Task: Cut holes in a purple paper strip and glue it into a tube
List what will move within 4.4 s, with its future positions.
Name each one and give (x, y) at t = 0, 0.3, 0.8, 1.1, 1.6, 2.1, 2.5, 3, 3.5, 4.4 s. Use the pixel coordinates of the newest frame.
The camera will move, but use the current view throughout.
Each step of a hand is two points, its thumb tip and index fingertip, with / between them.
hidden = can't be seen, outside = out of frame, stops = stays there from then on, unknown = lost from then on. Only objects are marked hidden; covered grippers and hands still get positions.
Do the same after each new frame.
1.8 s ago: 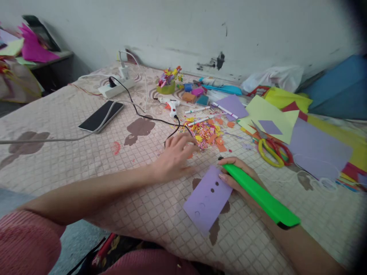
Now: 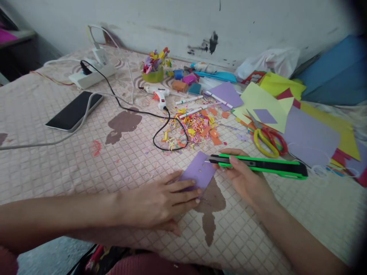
purple paper strip with holes: (194, 177) (195, 180) (193, 180) (193, 178) (194, 180) (193, 182) (194, 182) (195, 189) stops
green utility knife: (258, 165) (256, 167) (263, 184) (256, 196) (258, 178) (258, 189) (257, 194) (261, 202) stops
left hand: (183, 232)/(198, 204) (188, 225)/(194, 205) (190, 244)/(200, 213) (189, 241)/(199, 215) (186, 219)/(191, 221) (188, 231)/(195, 217) (188, 227)/(195, 209) (185, 229)/(194, 218) (184, 227)/(193, 218) (187, 226)/(195, 217)
right hand: (229, 156)/(223, 153) (226, 158)/(221, 154) (217, 172)/(213, 164) (210, 183)/(204, 176) (219, 168)/(216, 160) (213, 179)/(210, 170) (211, 183)/(206, 173) (211, 186)/(204, 179) (210, 188)/(203, 184) (208, 190)/(201, 188)

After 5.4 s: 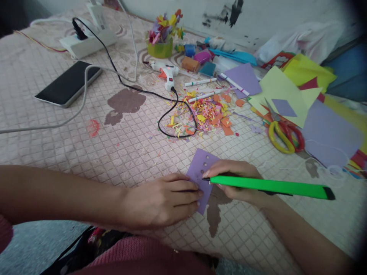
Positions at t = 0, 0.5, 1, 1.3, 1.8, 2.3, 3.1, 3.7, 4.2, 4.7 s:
green utility knife: (270, 186) (269, 185) (268, 185) (269, 184) (268, 185) (272, 193) (268, 185) (265, 181) stops
left hand: (192, 217)/(200, 209) (191, 215)/(199, 208) (190, 216)/(199, 209) (188, 218)/(198, 209) (190, 216)/(199, 211) (191, 194)/(194, 185) (178, 219)/(201, 197) (179, 224)/(201, 196) stops
right hand: (216, 182)/(207, 179) (215, 181)/(205, 179) (215, 184)/(206, 180) (217, 186)/(206, 181) (219, 190)/(206, 181) (218, 191)/(206, 183) (224, 194)/(206, 181) (227, 193)/(207, 180) (226, 193)/(208, 180) (224, 192)/(207, 180)

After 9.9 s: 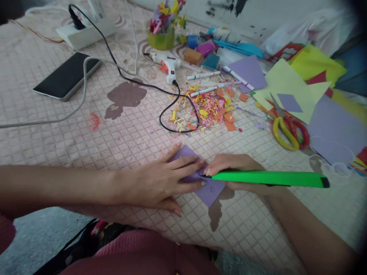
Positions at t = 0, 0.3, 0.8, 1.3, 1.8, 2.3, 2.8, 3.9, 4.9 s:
left hand: (183, 214)/(204, 186) (182, 214)/(204, 187) (183, 215)/(204, 186) (183, 214)/(204, 189) (183, 214)/(204, 188) (181, 207)/(203, 188) (181, 207)/(204, 188) (182, 204)/(203, 187) (181, 200)/(203, 187)

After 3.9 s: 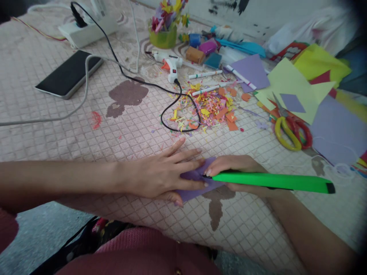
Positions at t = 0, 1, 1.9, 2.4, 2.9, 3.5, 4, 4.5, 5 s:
left hand: (183, 203)/(204, 187) (182, 199)/(204, 186) (182, 193)/(203, 186) (182, 202)/(203, 187) (179, 191)/(203, 185) (178, 197)/(201, 187) (181, 201)/(202, 186) stops

